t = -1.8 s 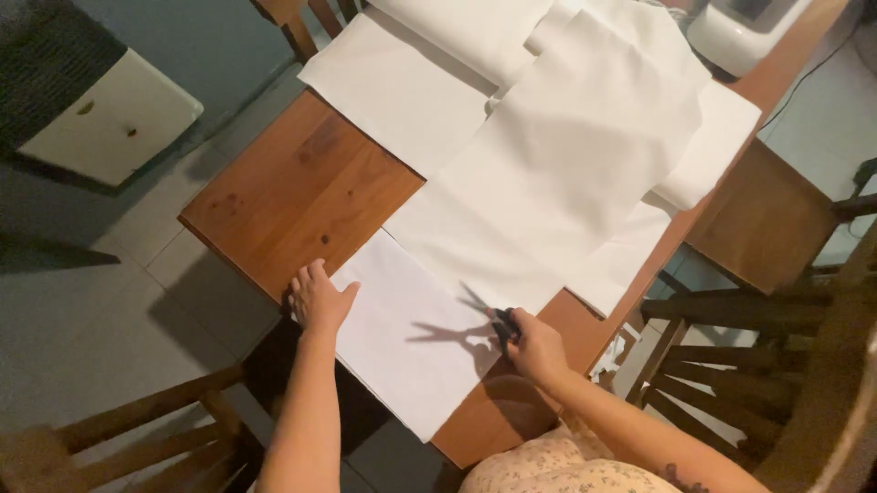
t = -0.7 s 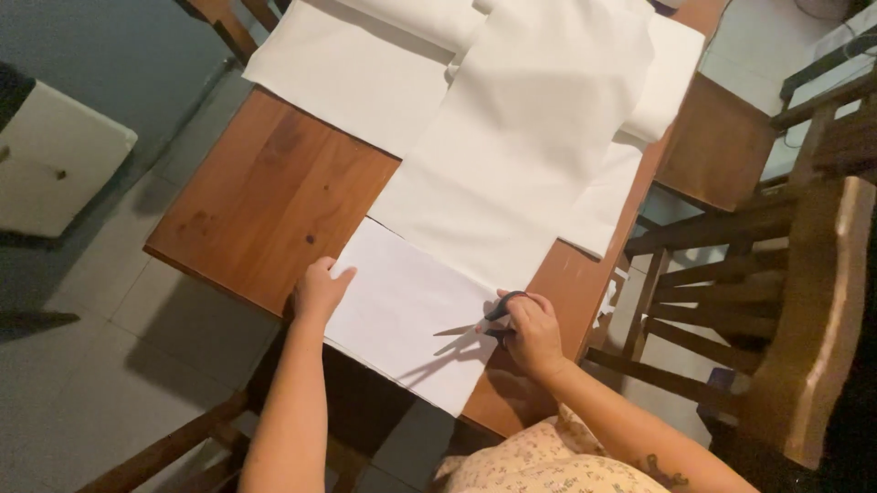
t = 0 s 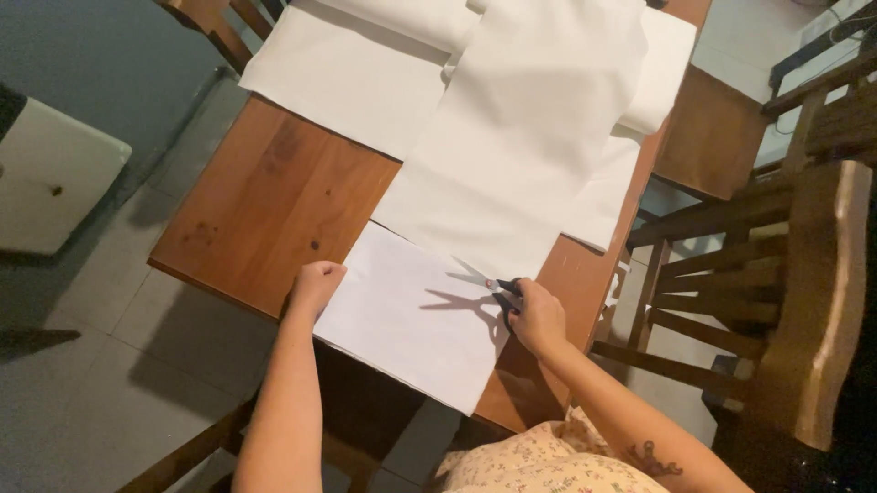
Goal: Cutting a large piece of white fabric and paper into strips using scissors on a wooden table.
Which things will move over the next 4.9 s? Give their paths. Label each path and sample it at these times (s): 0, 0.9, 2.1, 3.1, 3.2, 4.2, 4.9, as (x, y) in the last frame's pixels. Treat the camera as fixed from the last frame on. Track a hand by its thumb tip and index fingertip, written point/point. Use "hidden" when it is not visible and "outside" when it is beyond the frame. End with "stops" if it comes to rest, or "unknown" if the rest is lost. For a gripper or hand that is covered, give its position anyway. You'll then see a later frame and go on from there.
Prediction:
black-handled scissors: (496, 288) (557, 316) (550, 170) (509, 272) stops
white paper sheet: (415, 315) (459, 295) (471, 214) (452, 312) stops
large white fabric: (521, 144) (521, 144) (538, 90) (531, 143) (532, 147) (517, 141) (517, 141)
left hand: (346, 270)/(346, 274) (182, 206)/(139, 187) (425, 225)/(407, 237) (428, 346)/(415, 353) (415, 347)/(409, 356) (428, 330)/(396, 321) (449, 332)/(415, 314)
right hand: (511, 315)/(516, 292) (541, 332)/(555, 333) (552, 197)/(555, 190) (535, 284)/(528, 274) (536, 283)/(529, 273) stops

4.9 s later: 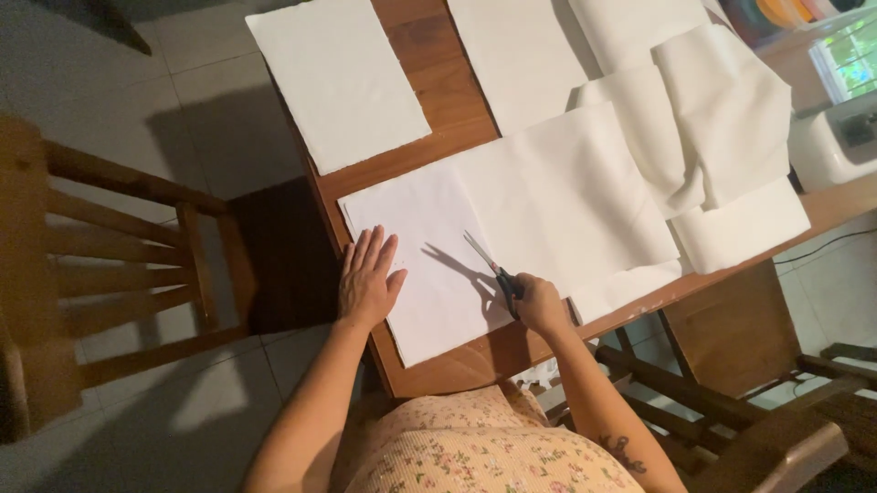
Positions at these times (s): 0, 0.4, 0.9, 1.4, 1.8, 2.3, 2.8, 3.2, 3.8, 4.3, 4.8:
black-handled scissors: (497, 273) (495, 271) (497, 271) (558, 372) (557, 378) (532, 362) (525, 354) (527, 350) (520, 343) stops
left hand: (407, 271)/(395, 236) (406, 273)/(393, 237) (405, 274)/(391, 238) (492, 299)/(484, 259) (488, 295)/(485, 261) (496, 305)/(485, 264) (502, 310)/(482, 265) stops
right hand: (510, 301)/(508, 291) (508, 300)/(506, 290) (514, 304)/(515, 294) (548, 392)/(558, 395) (544, 396)/(562, 420) (523, 381)/(539, 394) (518, 373)/(534, 384) (518, 373)/(531, 385) (511, 363)/(525, 382) (509, 363)/(521, 379) (515, 355)/(526, 383)

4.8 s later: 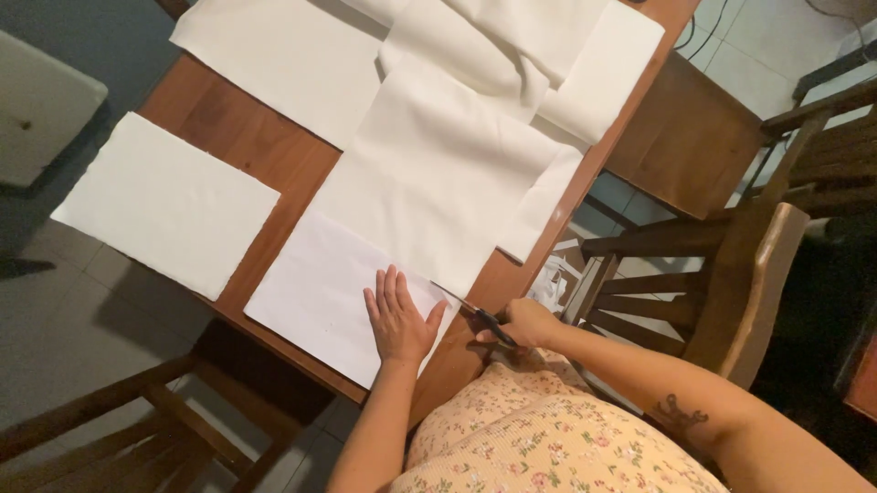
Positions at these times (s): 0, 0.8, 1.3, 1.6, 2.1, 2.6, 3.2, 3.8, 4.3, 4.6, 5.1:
black-handled scissors: (477, 314) (464, 305) (465, 307) (456, 301) (455, 299) (453, 298) (442, 293) (447, 295) (439, 294) (436, 294) (424, 283)
left hand: (446, 301)/(400, 275) (446, 302)/(400, 276) (446, 302)/(398, 274) (447, 301)/(394, 270) (448, 302)/(393, 270) (447, 303)/(393, 270) (443, 307)/(393, 270) (468, 347)/(448, 330) (481, 345)/(464, 313) (484, 350)/(468, 312) (475, 351)/(455, 315)
right hand: (480, 333)/(506, 349) (472, 330)/(491, 336) (469, 328)/(491, 333) (463, 324)/(485, 329) (464, 320)/(483, 327) (459, 319)/(476, 330) (449, 311)/(465, 315) (455, 315)/(471, 320) (444, 311)/(462, 317) (441, 306)/(455, 315) (427, 303)/(446, 305)

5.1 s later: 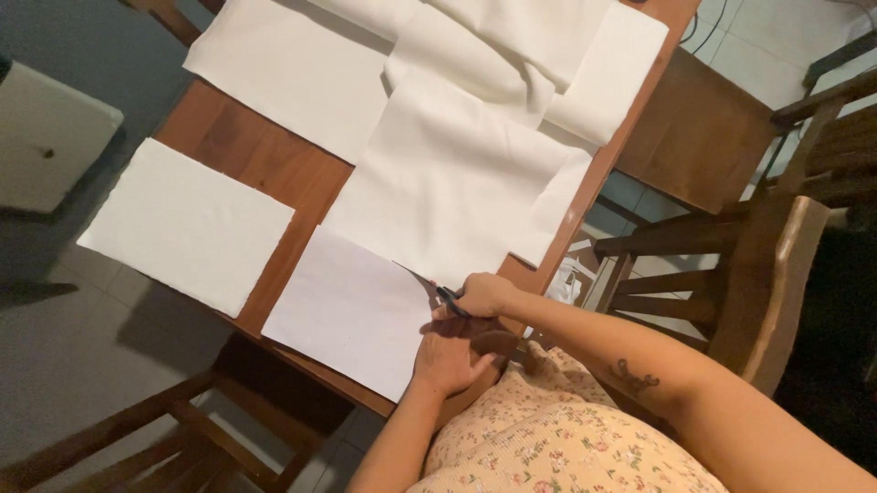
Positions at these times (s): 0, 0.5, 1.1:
black-handled scissors: (440, 292) (432, 288) (422, 280)
left hand: (493, 357)/(471, 322) (496, 357)/(476, 321) (498, 355)/(477, 304)
right hand: (444, 312)/(462, 313) (435, 305)/(450, 307) (430, 296)/(445, 304)

